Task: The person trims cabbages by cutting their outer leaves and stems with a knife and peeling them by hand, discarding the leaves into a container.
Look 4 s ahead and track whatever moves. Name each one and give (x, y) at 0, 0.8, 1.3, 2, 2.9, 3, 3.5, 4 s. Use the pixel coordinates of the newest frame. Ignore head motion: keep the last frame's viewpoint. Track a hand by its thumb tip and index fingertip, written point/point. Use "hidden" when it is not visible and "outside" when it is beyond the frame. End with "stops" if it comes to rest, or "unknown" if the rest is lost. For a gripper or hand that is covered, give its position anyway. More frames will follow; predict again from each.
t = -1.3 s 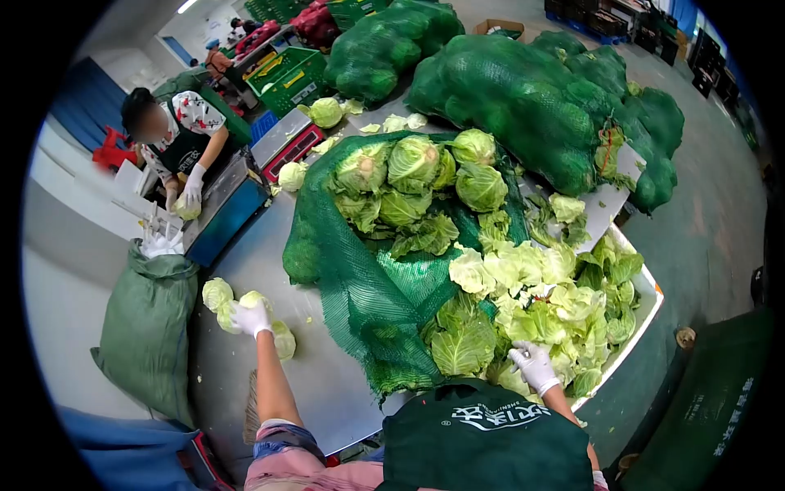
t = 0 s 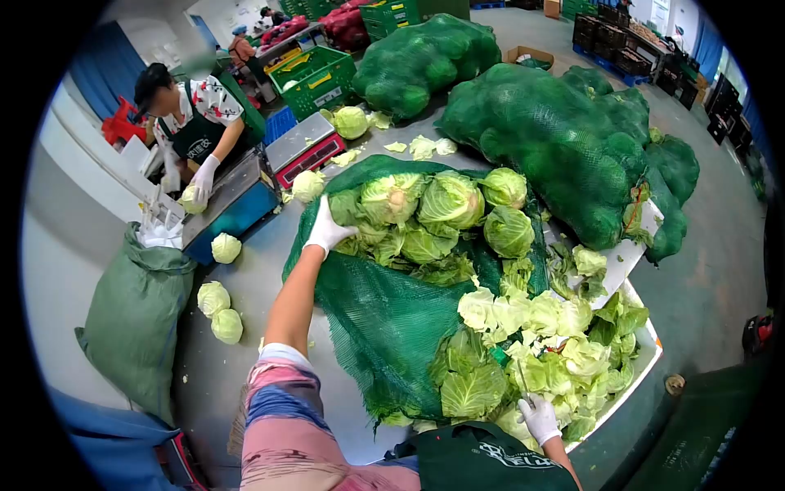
large cabbage head: (347, 209) (524, 380) (520, 369) (520, 360) (489, 359) (499, 362) (512, 374) (505, 377)
knife: (522, 381) hidden hidden (530, 371) (523, 365) (522, 365) (517, 362) hidden
dark green cabbage leaf: hidden (539, 364) (576, 356) (573, 360) (573, 360) (573, 360) (573, 360) hidden
left hand: (358, 230)/(325, 192) (506, 397)/(529, 351) (515, 389)/(517, 343) (515, 382)/(511, 336) (497, 365)/(473, 345) (501, 369)/(480, 344) (518, 373)/(513, 350) (503, 387)/(501, 355)
right hand: (519, 403)/(523, 398) (543, 374)/(549, 359) (571, 364)/(578, 360) (525, 385)/(528, 385) (513, 370)/(509, 366) (526, 369)/(530, 357) (525, 380)/(536, 351) (591, 345)/(602, 334)

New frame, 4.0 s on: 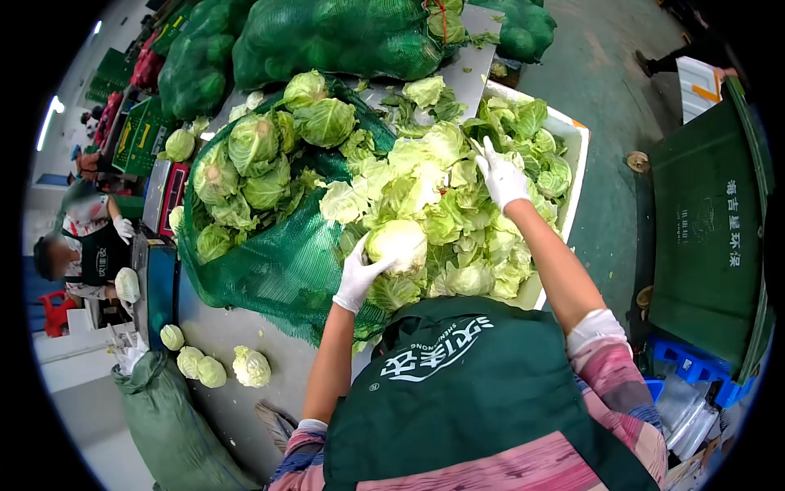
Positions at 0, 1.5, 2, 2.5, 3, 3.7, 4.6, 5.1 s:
large cabbage head: (397, 247) (383, 254) (405, 232) (410, 234) (392, 239) (396, 245) (409, 233) (400, 224)
knife: hidden hidden hidden hidden hidden (422, 198) (407, 208) (396, 214)
left hand: (398, 258)/(382, 229) (388, 256)/(355, 247) (426, 243)/(380, 214) (418, 255)/(379, 226) (403, 250)/(374, 229) (405, 267)/(374, 233) (416, 255)/(380, 218) (422, 238)/(377, 212)
right hand: (471, 161)/(481, 144) (450, 191)/(460, 177) (423, 222)/(425, 206) (456, 183)/(462, 178) (411, 232)/(416, 211) (422, 215)/(433, 213) (421, 203)/(422, 190) (417, 228)/(412, 189)

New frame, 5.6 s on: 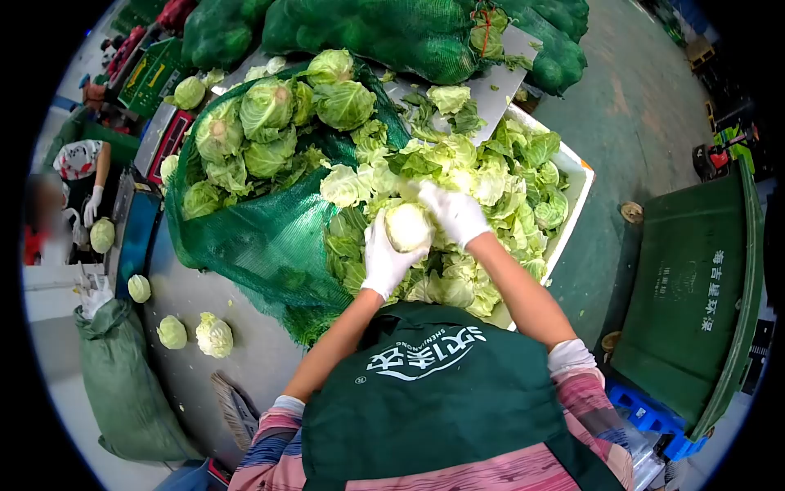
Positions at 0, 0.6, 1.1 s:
large cabbage head: (407, 227) (395, 228) (390, 234)
knife: (411, 202) (425, 191) (404, 192)
left hand: (423, 250)/(381, 212) (406, 223)/(376, 218) (399, 265)/(372, 209)
right hand: (425, 196)/(432, 200) (415, 213)/(428, 192) (395, 225)/(413, 194)

